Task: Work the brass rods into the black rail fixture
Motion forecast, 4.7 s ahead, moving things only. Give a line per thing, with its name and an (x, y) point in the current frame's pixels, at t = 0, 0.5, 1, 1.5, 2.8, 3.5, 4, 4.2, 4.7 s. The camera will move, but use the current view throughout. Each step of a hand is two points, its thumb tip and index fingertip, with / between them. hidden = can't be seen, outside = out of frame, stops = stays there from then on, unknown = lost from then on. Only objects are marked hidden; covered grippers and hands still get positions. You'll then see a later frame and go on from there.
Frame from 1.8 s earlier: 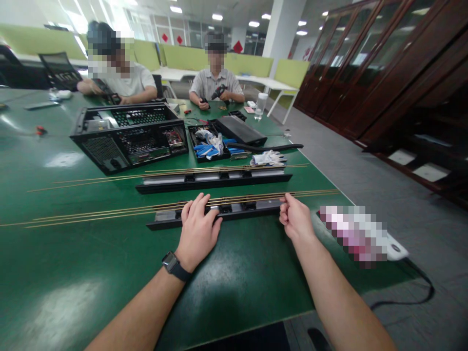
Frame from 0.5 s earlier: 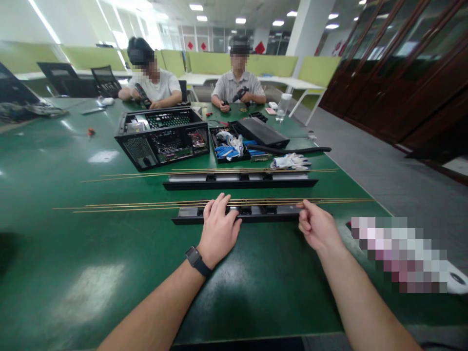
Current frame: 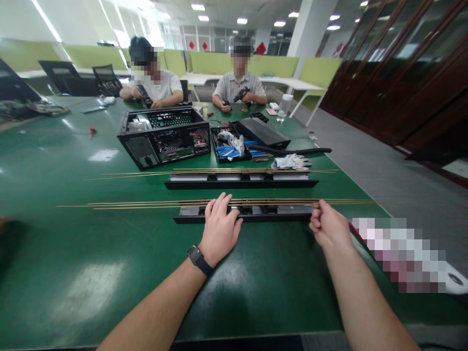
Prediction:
bunch of thin brass rods: (239, 202) (239, 202) (239, 203) (245, 213) (245, 230) stops
left hand: (240, 218)/(240, 216) (239, 217)/(240, 216) (238, 218)/(240, 217) (243, 230)/(244, 228) (231, 251)/(240, 244) (230, 250)/(236, 234) stops
right hand: (317, 197)/(317, 204) (294, 199)/(292, 205) (291, 200)/(288, 206) (303, 214)/(296, 218) (321, 235)/(312, 236) (324, 238)/(317, 228) (324, 238)/(319, 229) (320, 238)/(314, 228) (325, 237)/(322, 229)

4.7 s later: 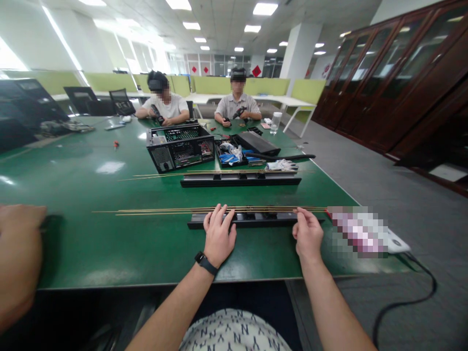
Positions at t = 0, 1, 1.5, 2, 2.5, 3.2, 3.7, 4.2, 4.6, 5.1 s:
left hand: (232, 224)/(235, 211) (232, 225)/(235, 211) (230, 223)/(232, 211) (229, 223)/(232, 211) (227, 223)/(229, 210) (222, 214)/(224, 211) (218, 214)/(218, 211) (216, 214)/(217, 212) (214, 214)/(215, 211) (205, 214)/(207, 211)
right hand: (299, 212)/(299, 209) (293, 213)/(290, 208) (309, 211)/(306, 208) (299, 212)/(294, 209) (298, 214)/(296, 208) (284, 217)/(283, 207) stops

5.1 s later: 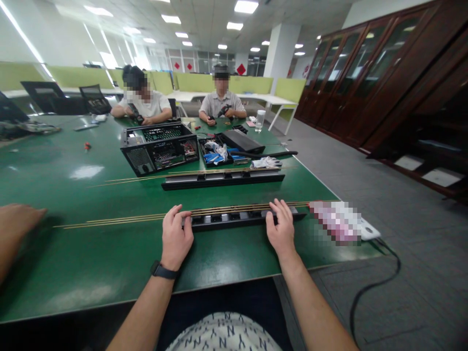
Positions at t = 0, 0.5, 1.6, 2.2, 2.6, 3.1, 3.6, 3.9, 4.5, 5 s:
left hand: (188, 218)/(190, 214) (178, 219)/(181, 215) (180, 219)/(184, 216) (185, 218)/(186, 215) stops

